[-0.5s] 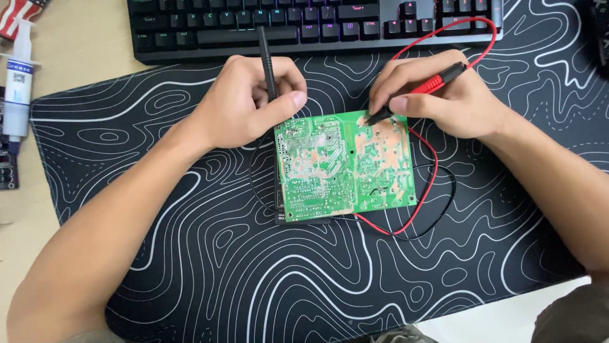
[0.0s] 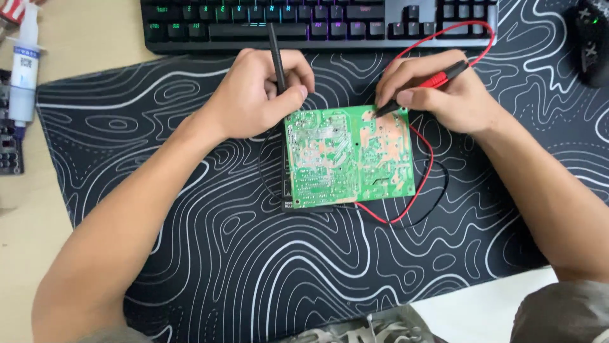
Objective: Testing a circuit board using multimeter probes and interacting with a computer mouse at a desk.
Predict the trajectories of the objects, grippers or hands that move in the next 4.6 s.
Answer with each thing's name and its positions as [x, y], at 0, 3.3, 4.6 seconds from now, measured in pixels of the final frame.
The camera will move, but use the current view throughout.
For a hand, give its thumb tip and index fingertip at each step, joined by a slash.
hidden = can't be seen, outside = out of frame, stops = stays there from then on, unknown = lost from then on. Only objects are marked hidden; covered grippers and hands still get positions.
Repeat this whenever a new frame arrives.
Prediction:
red multimeter probe: [428, 84] [298, 156] [313, 168]
left hand: [304, 88]/[309, 93] [324, 155]/[320, 149] [336, 168]/[334, 162]
right hand: [396, 96]/[381, 103] [573, 44]/[586, 18] [589, 18]/outside

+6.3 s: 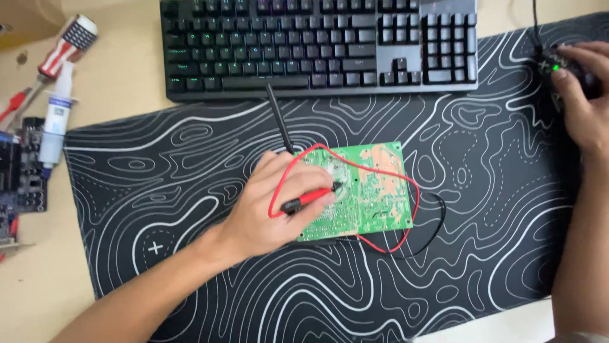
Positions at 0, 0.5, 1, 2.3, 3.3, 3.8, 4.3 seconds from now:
red multimeter probe: [310, 197] [273, 172] [271, 171] [287, 173] [290, 175] [289, 173] [293, 178]
black wired computer mouse: [568, 78] [566, 79] hidden [562, 76] [555, 78] [563, 92] hidden
left hand: [331, 198]/[328, 190] [296, 165]/[294, 165] [292, 163]/[291, 165] [309, 178]/[302, 168] [311, 179]/[305, 172] [310, 175]/[306, 163] [313, 180]/[310, 173]

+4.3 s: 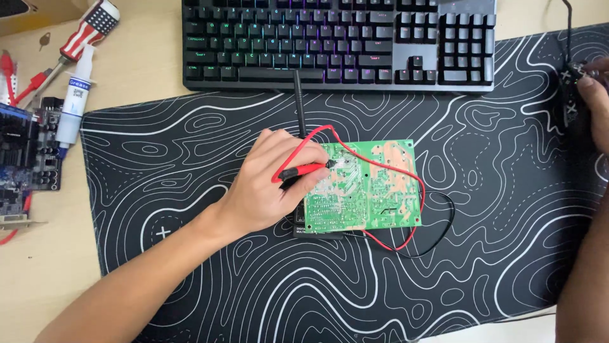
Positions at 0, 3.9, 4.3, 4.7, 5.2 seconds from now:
red multimeter probe: [306, 169] [308, 162] [322, 154] [403, 160] [452, 115]
left hand: [326, 172]/[323, 165] [328, 168]/[321, 160] [345, 172]/[321, 167] [414, 178]/[380, 158] [291, 126]/[267, 73]

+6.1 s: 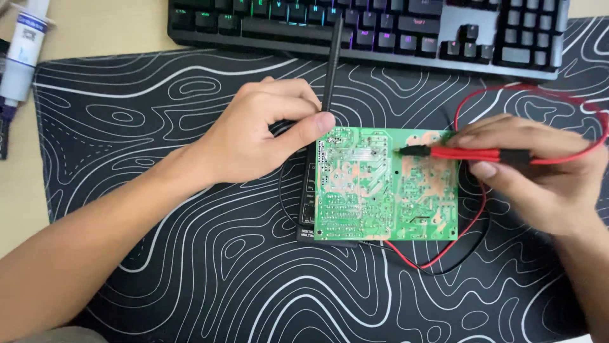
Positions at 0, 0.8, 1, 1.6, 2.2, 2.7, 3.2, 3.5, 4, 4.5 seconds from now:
red multimeter probe: [463, 153] [444, 162] [445, 163] [442, 158] [443, 157] [438, 157] [440, 156] [440, 157] [437, 155] [441, 151]
left hand: [329, 121]/[315, 144] [329, 120]/[310, 142] [331, 120]/[310, 143] [330, 120]/[305, 143] [332, 124]/[300, 145] [333, 124]/[296, 142] [334, 123]/[304, 140] [334, 122]/[299, 140] [334, 123]/[311, 147] [333, 119]/[299, 139]
right hand: [473, 162]/[466, 141] [453, 173]/[447, 156] [455, 172]/[445, 158] [455, 167]/[441, 152] [463, 168]/[444, 133] [469, 164]/[438, 140] [468, 167]/[441, 145] [468, 168]/[439, 147] [465, 166]/[436, 146] [471, 160]/[438, 141]

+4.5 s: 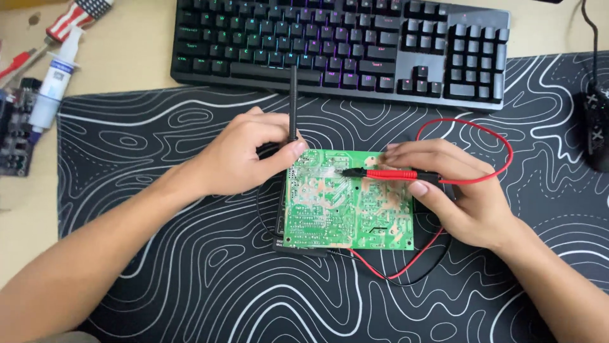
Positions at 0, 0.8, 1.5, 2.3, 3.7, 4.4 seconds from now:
red multimeter probe: [390, 174] [374, 169] [368, 170] [373, 180] [388, 143] [388, 139]
black multimeter probe: [293, 106] [295, 107] [295, 111] [302, 113] [321, 116] [321, 116]
left hand: [302, 147]/[275, 164] [304, 150]/[272, 167] [305, 167]/[277, 170] [298, 207]/[286, 173] [289, 261]/[295, 145] [287, 258]/[294, 146]
right hand: [413, 182]/[388, 166] [376, 176]/[375, 162] [363, 162]/[367, 165] [353, 175]/[369, 180] [366, 154]/[365, 145] [365, 153]/[368, 147]

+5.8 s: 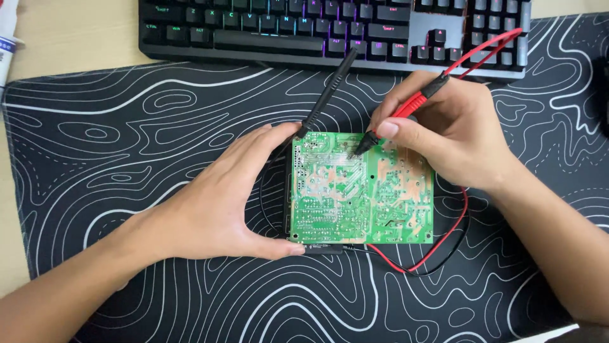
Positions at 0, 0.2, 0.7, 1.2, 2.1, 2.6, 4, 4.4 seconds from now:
red multimeter probe: [404, 111] [407, 124] [393, 162] [405, 117] [402, 120] [405, 120] stops
left hand: [297, 257]/[296, 128] [298, 258]/[296, 127] [299, 259]/[295, 126] [329, 186]/[323, 182] [354, 170]/[334, 172] [348, 159]/[333, 178] [343, 165]/[333, 189] [330, 164]/[329, 175]
right hand: [379, 126]/[383, 121] [375, 137]/[382, 129] [361, 170]/[376, 157] [379, 131]/[382, 127] [376, 136]/[381, 131] stops

